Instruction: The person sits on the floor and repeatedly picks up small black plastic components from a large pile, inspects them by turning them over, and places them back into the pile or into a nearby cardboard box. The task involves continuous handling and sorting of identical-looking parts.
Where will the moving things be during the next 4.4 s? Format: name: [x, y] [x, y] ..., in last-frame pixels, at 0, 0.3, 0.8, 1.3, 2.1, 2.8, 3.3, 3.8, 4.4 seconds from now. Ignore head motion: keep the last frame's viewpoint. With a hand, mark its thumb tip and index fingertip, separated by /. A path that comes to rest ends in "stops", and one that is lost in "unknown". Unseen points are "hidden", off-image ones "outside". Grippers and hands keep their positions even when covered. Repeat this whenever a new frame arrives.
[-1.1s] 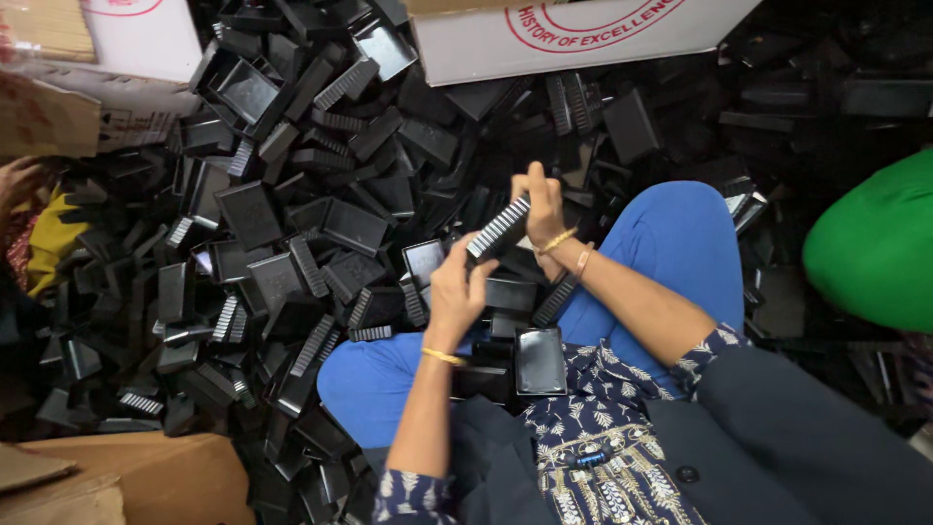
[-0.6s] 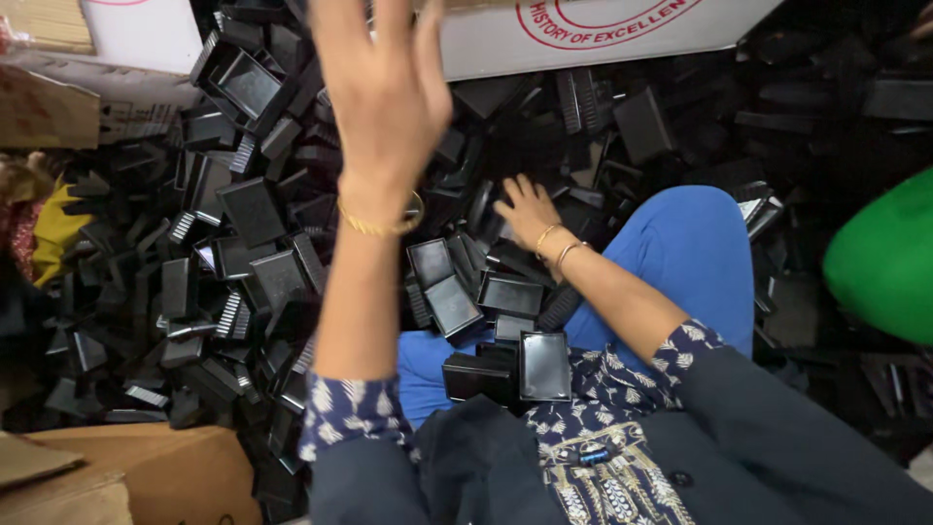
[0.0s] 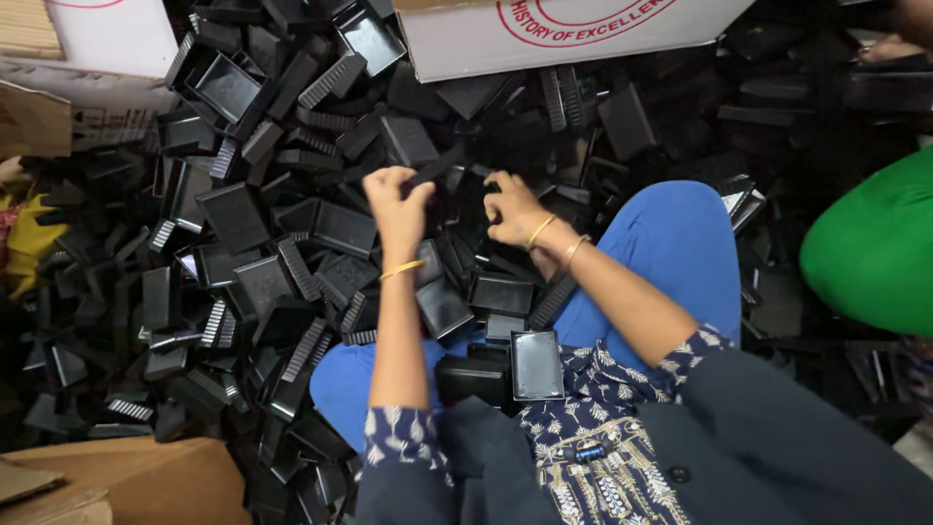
black plastic case half: [433, 169] [441, 237] [454, 220] [468, 204] hidden hidden hidden hidden hidden
black plastic case half: hidden [436, 179] [436, 179] [436, 179] [436, 179] [433, 183] [455, 190] [477, 207] [471, 185]
black ribbed plastic case half: hidden hidden hidden hidden hidden [544, 134] [502, 192] [492, 189] [478, 179]
left hand: [430, 185]/[414, 175] [432, 258]/[427, 239] [471, 235]/[449, 205] [481, 243]/[451, 207] unknown
right hand: [491, 229]/[492, 215] [488, 241]/[469, 187] [485, 225]/[466, 156] [497, 165]/[468, 162] [497, 238]/[478, 208] [544, 152]/[566, 83] [512, 191]/[498, 146] [506, 219]/[486, 144] [480, 196]/[474, 152]

